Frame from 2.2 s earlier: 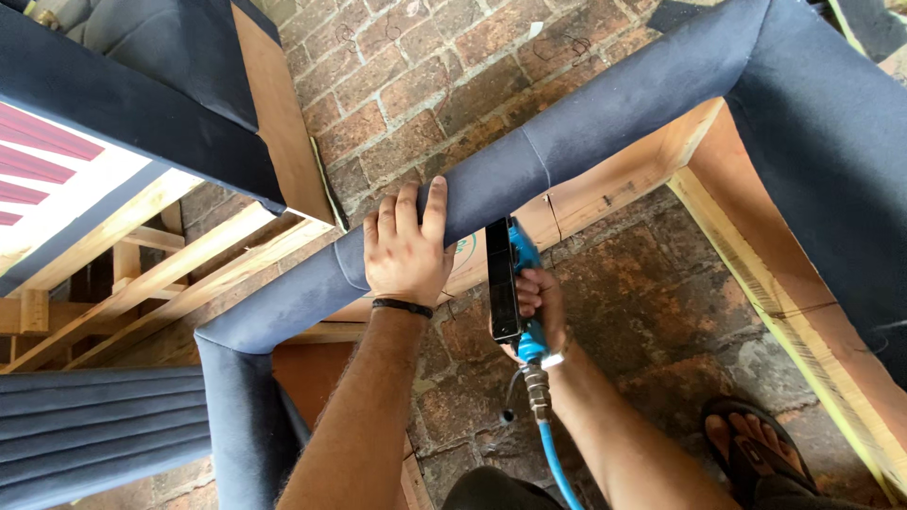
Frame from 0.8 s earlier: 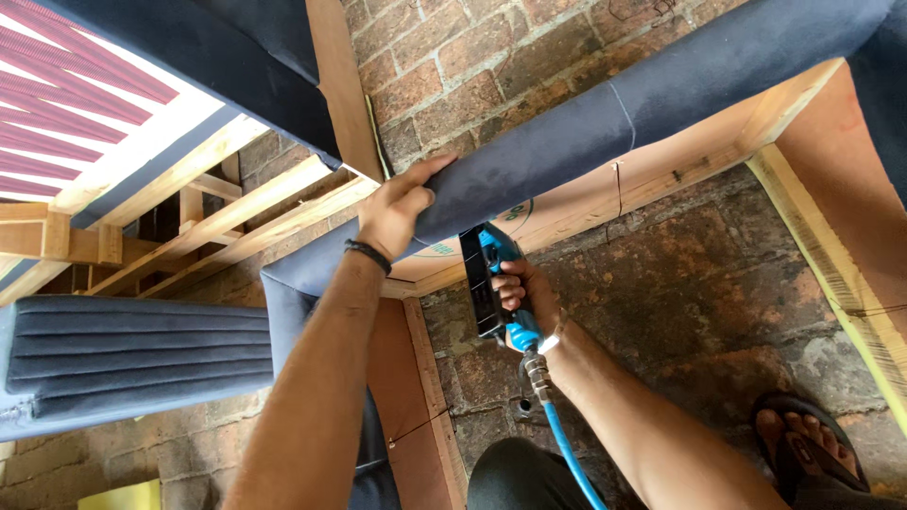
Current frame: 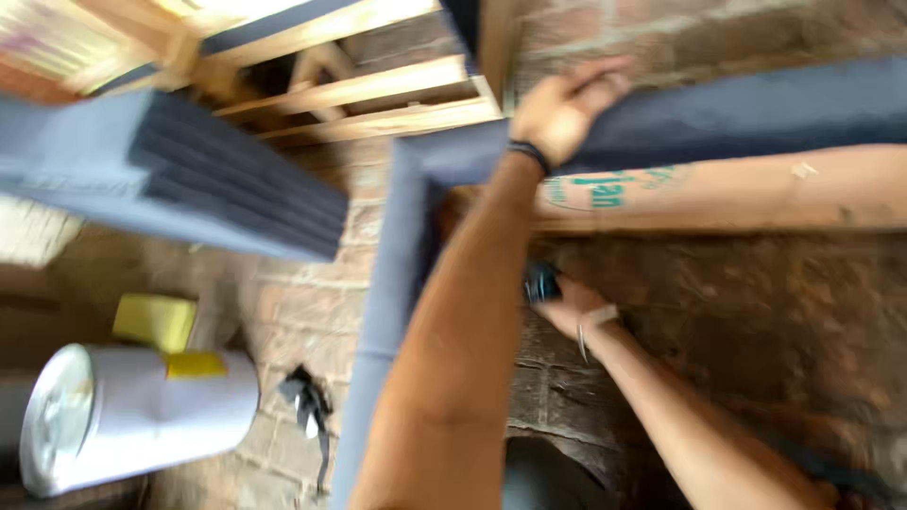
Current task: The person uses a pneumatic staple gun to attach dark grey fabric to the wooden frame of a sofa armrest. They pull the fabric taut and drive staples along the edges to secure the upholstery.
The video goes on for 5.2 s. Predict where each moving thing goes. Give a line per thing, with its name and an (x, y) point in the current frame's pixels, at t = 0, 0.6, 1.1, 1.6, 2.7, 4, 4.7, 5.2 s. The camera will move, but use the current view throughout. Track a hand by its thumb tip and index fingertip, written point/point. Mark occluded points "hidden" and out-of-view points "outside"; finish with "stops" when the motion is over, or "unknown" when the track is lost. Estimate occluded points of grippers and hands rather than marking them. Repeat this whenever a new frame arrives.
blue and black pneumatic staple gun: (540, 283) (585, 350) (585, 350) (585, 350) (585, 350) (527, 393) (472, 387) (517, 320)
dark grey upholstery fabric: (404, 241) (442, 395) (451, 352) (459, 318) (440, 300) (408, 313) (409, 303) (411, 256)
left hand: (620, 84)/(631, 61) (369, 376)/(384, 371) (369, 361)/(376, 323) (444, 399)/(388, 323) (427, 396)/(376, 323) (398, 370)/(370, 319) (400, 377)/(369, 321) (444, 310)/(367, 245)
right hand: (545, 311)/(555, 290) (425, 332)/(410, 346) (429, 340)/(415, 330) (455, 353)/(444, 329) (444, 307)/(438, 301) (524, 367)/(509, 385) (468, 359)/(463, 370) (524, 300)/(510, 309)

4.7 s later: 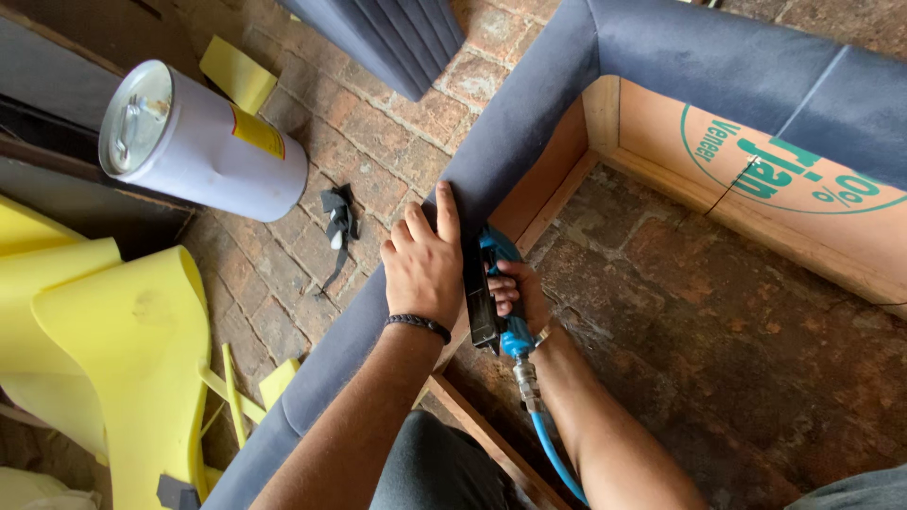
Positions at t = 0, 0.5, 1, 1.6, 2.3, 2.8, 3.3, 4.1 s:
blue and black pneumatic staple gun: (495, 290) (573, 255) (582, 209) (576, 197) (554, 243) (513, 283) (469, 303) (500, 369)
dark grey upholstery fabric: (475, 184) (499, 139) (517, 109) (510, 105) (470, 159) (472, 178) (515, 143) (437, 402)
left hand: (438, 247)/(436, 182) (511, 209)/(471, 103) (503, 159)/(510, 70) (503, 157)/(513, 76) (480, 225)/(465, 129) (470, 206)/(467, 131) (484, 210)/(465, 130) (258, 420)/(270, 416)
right hand: (503, 265)/(493, 271) (587, 241)/(569, 242) (588, 192)/(566, 200) (567, 187)/(552, 197) (538, 231)/(525, 242) (508, 259)/(497, 273) (488, 329)/(497, 314) (456, 400)/(452, 382)

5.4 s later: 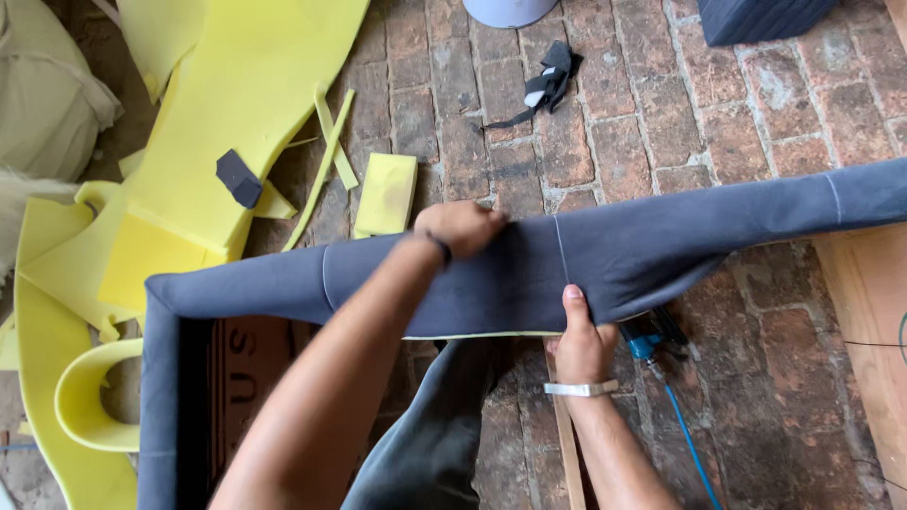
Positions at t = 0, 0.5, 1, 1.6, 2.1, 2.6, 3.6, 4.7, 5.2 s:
blue and black pneumatic staple gun: (652, 337) (652, 337) (652, 337) (610, 301) (583, 343) (577, 319) (825, 330) (584, 344) (584, 344)
dark grey upholstery fabric: (560, 269) (577, 269) (568, 246) (566, 244) (572, 236) (569, 236) (589, 230) (571, 234) (612, 236)
left hand: (490, 237)/(490, 223) (562, 286)/(571, 214) (539, 250)/(554, 199) (537, 246)/(554, 203) (542, 249)/(564, 213) (539, 248)/(564, 213) (539, 250)/(563, 214) (547, 265)/(565, 207) (651, 194)/(626, 203)
right hand: (575, 289)/(575, 284) (577, 297)/(578, 289) (548, 267)/(543, 282) (592, 325)/(613, 303) (593, 321)/(559, 325) (568, 293)/(561, 315) (861, 332)/(791, 334) (709, 257)/(673, 231) (687, 238)/(672, 211)

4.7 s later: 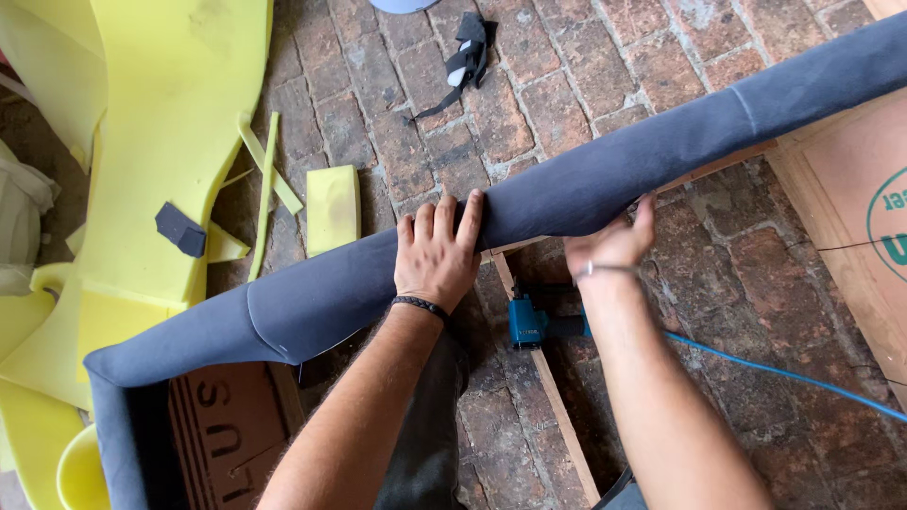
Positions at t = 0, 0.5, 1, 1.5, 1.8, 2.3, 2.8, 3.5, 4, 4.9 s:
blue and black pneumatic staple gun: (540, 320) (540, 320) (540, 320) (551, 309) (562, 298) (614, 275) (566, 296) (633, 285) (662, 255) (681, 248)
dark grey upholstery fabric: (510, 210) (550, 204) (576, 178) (577, 174) (572, 175) (575, 170) (515, 189) (571, 169) (595, 154) (545, 169)
left hand: (477, 251)/(477, 188) (565, 152)/(550, 166) (576, 187)/(606, 120) (571, 190)/(598, 135) (564, 201)/(594, 144) (571, 196)/(604, 148) (528, 233)/(536, 153) (595, 215)/(614, 130) (619, 176)/(672, 115) (557, 152)/(586, 107)
right hand: (641, 202)/(602, 184) (624, 187)/(603, 162) (614, 162)/(594, 146) (536, 355)/(541, 307) (550, 324)/(556, 318) (607, 257)/(595, 269) (569, 273)/(555, 284) (636, 262)/(616, 270) (657, 234)/(657, 254) (677, 231)/(659, 235)

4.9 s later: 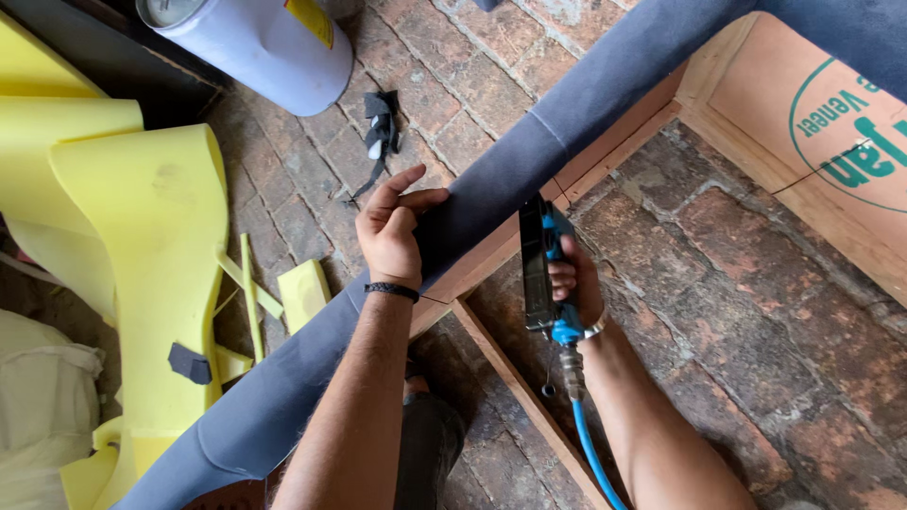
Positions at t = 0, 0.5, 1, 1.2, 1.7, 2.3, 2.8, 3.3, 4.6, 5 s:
blue and black pneumatic staple gun: (547, 269) (508, 290) (453, 373) (445, 366) (461, 402) (337, 497) (337, 497) (337, 497) (385, 438) (312, 498)
dark grey upholstery fabric: (468, 205) (467, 211) (417, 286) (417, 286) (417, 286) (373, 337) (357, 362) (369, 339) (347, 347) (354, 341)
left hand: (402, 219)/(413, 170) (399, 214)/(408, 168) (236, 391)/(226, 379) (241, 387)/(229, 372) (215, 407)/(214, 413) (233, 392)/(252, 383) (203, 497)/(181, 432) (240, 471)/(189, 415) (205, 453)/(186, 427) (209, 449)/(191, 423)
right hand: (561, 244)/(542, 255) (537, 258)/(517, 269) (436, 365)/(457, 372) (465, 384)/(449, 351) (471, 425)/(452, 404) (218, 482)/(226, 447) (243, 489)/(258, 447) (296, 420)/(304, 397) (398, 451)/(418, 422) (346, 470)/(357, 480)

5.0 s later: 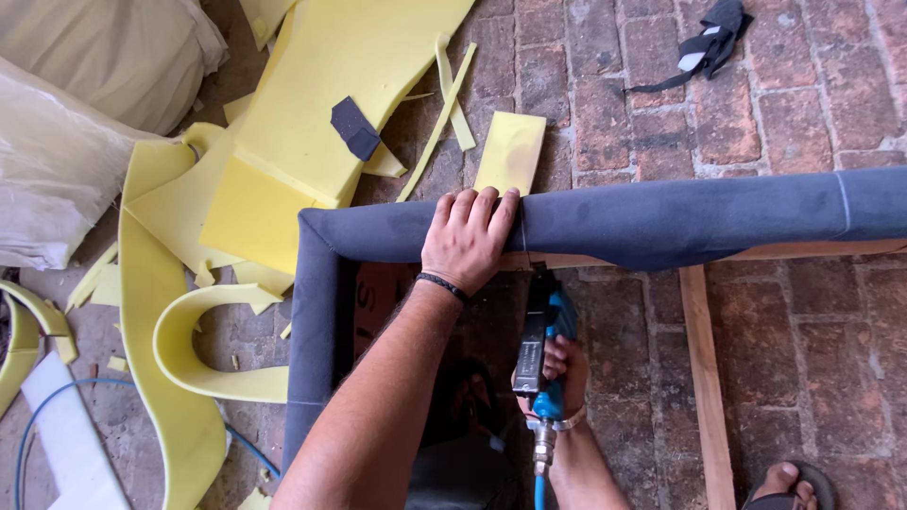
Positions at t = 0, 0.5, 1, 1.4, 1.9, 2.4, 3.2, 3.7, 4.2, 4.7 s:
blue and black pneumatic staple gun: (544, 340) (528, 317) (526, 312) (588, 302) (683, 279) (675, 285) (681, 320) (722, 338) (741, 312) (699, 322)
dark grey upholstery fabric: (581, 224) (570, 221) (571, 221) (593, 223) (647, 233) (671, 217) (680, 209) (694, 208) (705, 204) (629, 214)
left hand: (499, 224)/(511, 185) (500, 229)/(511, 184) (496, 257)/(508, 184) (535, 237)/(520, 182) (676, 178)/(665, 180) (658, 257)/(740, 172) (653, 224)/(714, 182) (727, 259)/(755, 159) (707, 225)/(770, 164) (587, 270)/(591, 182)
right hand: (560, 336)/(561, 352) (546, 304)/(525, 293) (539, 292)/(529, 293) (600, 291)/(594, 296) (671, 265)/(657, 256) (656, 260)/(643, 261) (673, 318)/(661, 313) (720, 338)/(710, 353) (724, 312)/(724, 333) (684, 321)/(670, 325)

